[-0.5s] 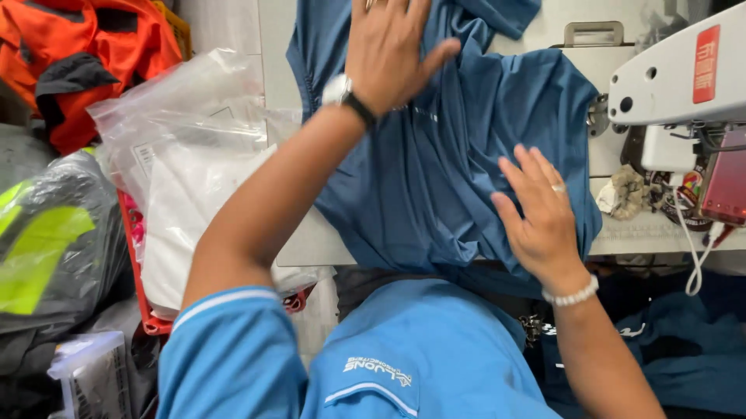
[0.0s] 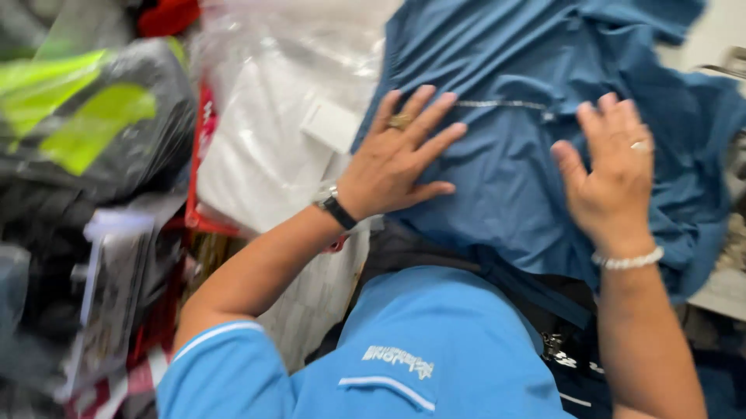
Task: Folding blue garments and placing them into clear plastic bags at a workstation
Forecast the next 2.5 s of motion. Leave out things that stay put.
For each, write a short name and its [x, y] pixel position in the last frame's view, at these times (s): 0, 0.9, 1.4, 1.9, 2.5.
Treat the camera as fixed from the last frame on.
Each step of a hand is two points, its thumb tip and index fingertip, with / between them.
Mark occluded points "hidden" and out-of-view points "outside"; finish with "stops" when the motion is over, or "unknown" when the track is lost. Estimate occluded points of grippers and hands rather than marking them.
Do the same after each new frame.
clear plastic bag with white sheet inside: [286, 122] [230, 125] [282, 101] [297, 116] [373, 119]
small white paper tag: [331, 123] [364, 95] [431, 145] [521, 213] hidden
left hand: [454, 186]/[458, 123] [210, 204]/[207, 194] [276, 180]/[262, 167] [311, 270]/[295, 260] [209, 133]/[208, 104]
right hand: [567, 143]/[594, 107] [421, 92]/[417, 64] [397, 96]/[405, 95] [525, 155]/[493, 166] [476, 131]/[484, 95]

